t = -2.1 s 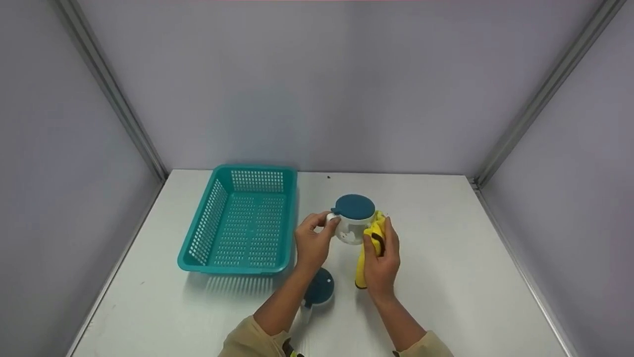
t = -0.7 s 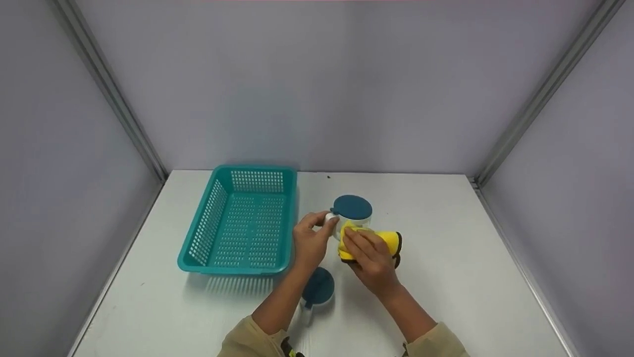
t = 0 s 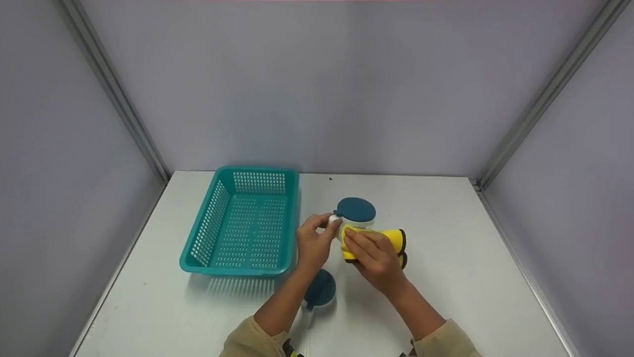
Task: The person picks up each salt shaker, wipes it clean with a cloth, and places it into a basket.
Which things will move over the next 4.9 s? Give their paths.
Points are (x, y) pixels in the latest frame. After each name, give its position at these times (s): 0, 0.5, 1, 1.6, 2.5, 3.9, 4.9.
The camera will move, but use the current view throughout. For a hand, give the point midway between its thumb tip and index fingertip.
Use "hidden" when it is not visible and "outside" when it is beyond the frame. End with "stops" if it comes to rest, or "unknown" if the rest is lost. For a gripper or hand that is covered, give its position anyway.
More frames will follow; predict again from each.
clear salt shaker with blue lid: (355, 219) (354, 221) (352, 219) (348, 217) (328, 215) (316, 217) (301, 216)
yellow cloth with black trim: (375, 245) (370, 248) (370, 248) (372, 248) (388, 240) (412, 268) (412, 268)
left hand: (336, 217) (336, 218) (334, 217) (329, 216) (307, 215) (295, 217) (280, 216)
right hand: (343, 245) (337, 247) (337, 247) (340, 249) (364, 231) (390, 246) (390, 247)

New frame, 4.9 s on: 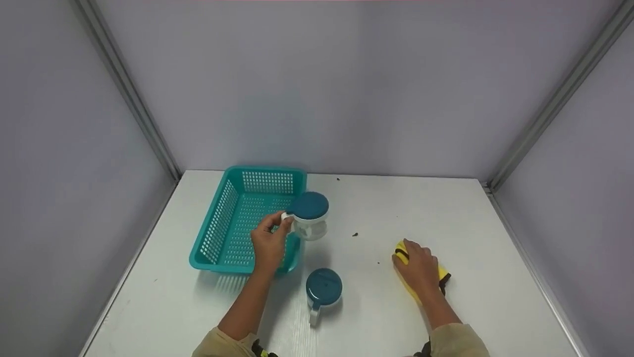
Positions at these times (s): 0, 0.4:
clear salt shaker with blue lid: (309, 215) (290, 216)
left hand: (288, 215) (269, 215)

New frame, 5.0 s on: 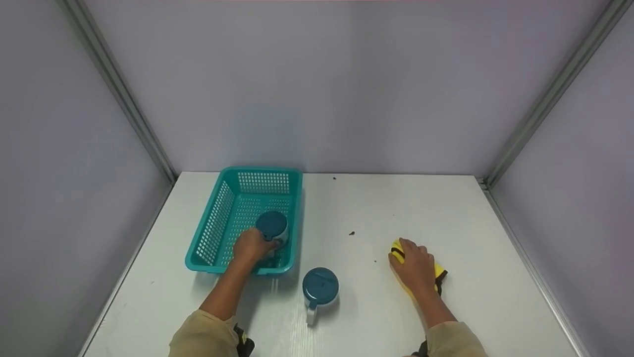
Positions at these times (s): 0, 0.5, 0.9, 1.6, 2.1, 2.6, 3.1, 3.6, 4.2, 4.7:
clear salt shaker with blue lid: (320, 289) (320, 289) (320, 289) (320, 289) (320, 289) (320, 289) (320, 289) (320, 289) (325, 285) (330, 277)
left hand: (271, 245) (272, 246) (262, 245) (267, 250) (287, 281) (304, 292) (308, 300) (313, 298) (315, 292) (319, 283)

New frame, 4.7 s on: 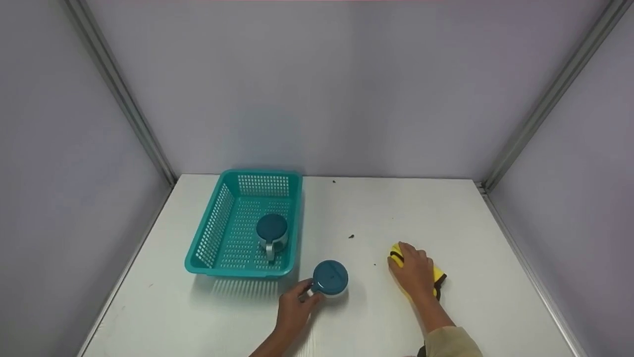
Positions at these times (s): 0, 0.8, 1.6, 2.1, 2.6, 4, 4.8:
clear salt shaker with blue lid: (330, 280) (338, 271) (338, 270) (338, 270) (339, 267) (337, 242) (336, 239)
yellow cloth with black trim: (416, 272) (416, 273) (416, 271) (416, 272) (416, 272) (391, 266) (367, 263)
left hand: (318, 286) (322, 275) (323, 277) (323, 278) (324, 271) (317, 243) (316, 240)
right hand: (394, 251) (393, 251) (394, 251) (394, 251) (393, 251) (385, 239) (371, 240)

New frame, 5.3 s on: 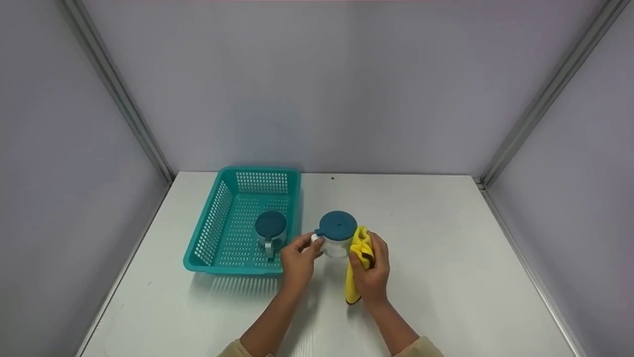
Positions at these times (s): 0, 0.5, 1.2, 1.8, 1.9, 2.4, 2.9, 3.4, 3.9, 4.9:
yellow cloth with black trim: (359, 261) (355, 262) (346, 265) (348, 266) (349, 267) (358, 267) (356, 259) (354, 262) (353, 268) (350, 260)
right hand: (358, 243) (351, 249) (340, 256) (328, 261) (328, 262) (334, 263) (333, 256) (328, 256) (325, 262) (347, 250)

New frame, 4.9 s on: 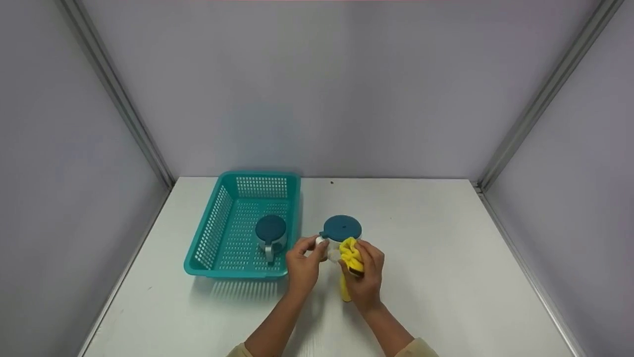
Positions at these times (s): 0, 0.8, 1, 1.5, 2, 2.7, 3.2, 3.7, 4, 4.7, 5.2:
yellow cloth with black trim: (350, 263) (363, 257) (364, 257) (361, 260) (355, 261) (354, 258) (345, 260) (347, 266) (349, 266) (352, 263) (359, 261)
right hand: (346, 254) (374, 235) (376, 232) (377, 232) (368, 241) (352, 250) (337, 258) (331, 265) (334, 264) (350, 256) (366, 243)

